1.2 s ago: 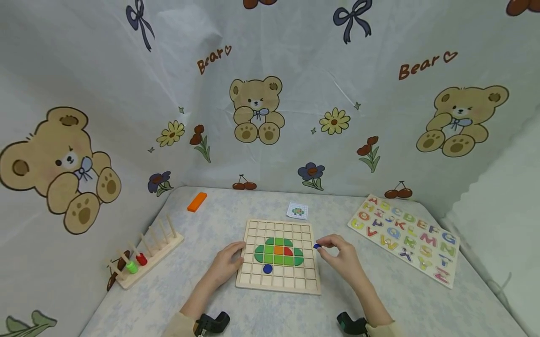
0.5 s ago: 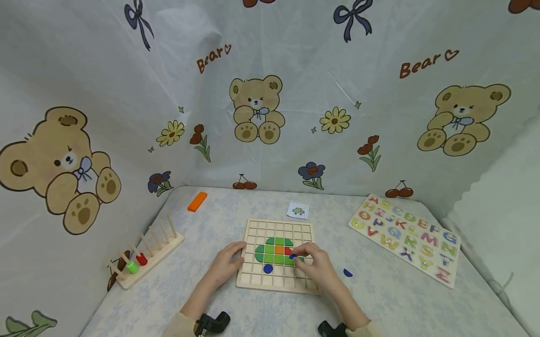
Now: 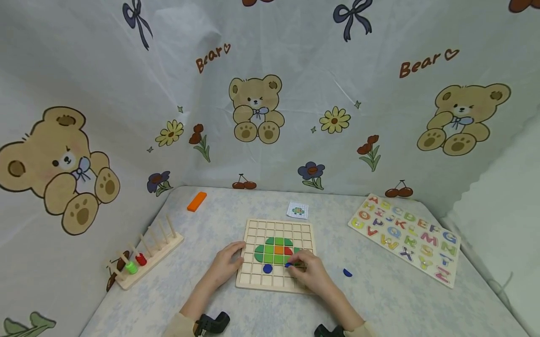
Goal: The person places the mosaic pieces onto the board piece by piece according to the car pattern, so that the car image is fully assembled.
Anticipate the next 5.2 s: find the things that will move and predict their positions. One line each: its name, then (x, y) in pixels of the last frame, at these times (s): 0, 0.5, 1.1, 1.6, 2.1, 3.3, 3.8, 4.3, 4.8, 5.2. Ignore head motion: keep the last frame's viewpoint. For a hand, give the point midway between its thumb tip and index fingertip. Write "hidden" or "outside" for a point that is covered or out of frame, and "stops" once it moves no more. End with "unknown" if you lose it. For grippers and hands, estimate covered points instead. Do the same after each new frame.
blue semicircle mosaic piece: (348, 272) (348, 272) (348, 272) (348, 272) hidden (347, 271) (347, 272) (348, 270) (341, 258) (322, 252)
right hand: (292, 267) (291, 271) (291, 270) (292, 262) (324, 247) (350, 270) (350, 274) (351, 273) (345, 260) (325, 254)

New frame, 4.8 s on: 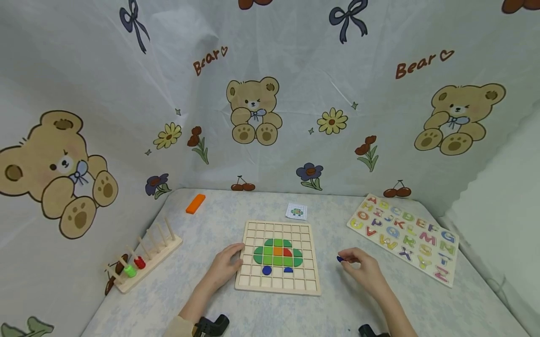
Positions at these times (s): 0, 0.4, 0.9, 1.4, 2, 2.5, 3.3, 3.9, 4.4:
blue semicircle mosaic piece: (340, 258) (321, 252) (297, 256) (289, 265) (288, 273) stops
right hand: (344, 260) (323, 254) (300, 258) (292, 267) (290, 276) (290, 276) (289, 275) (300, 253) (325, 232)

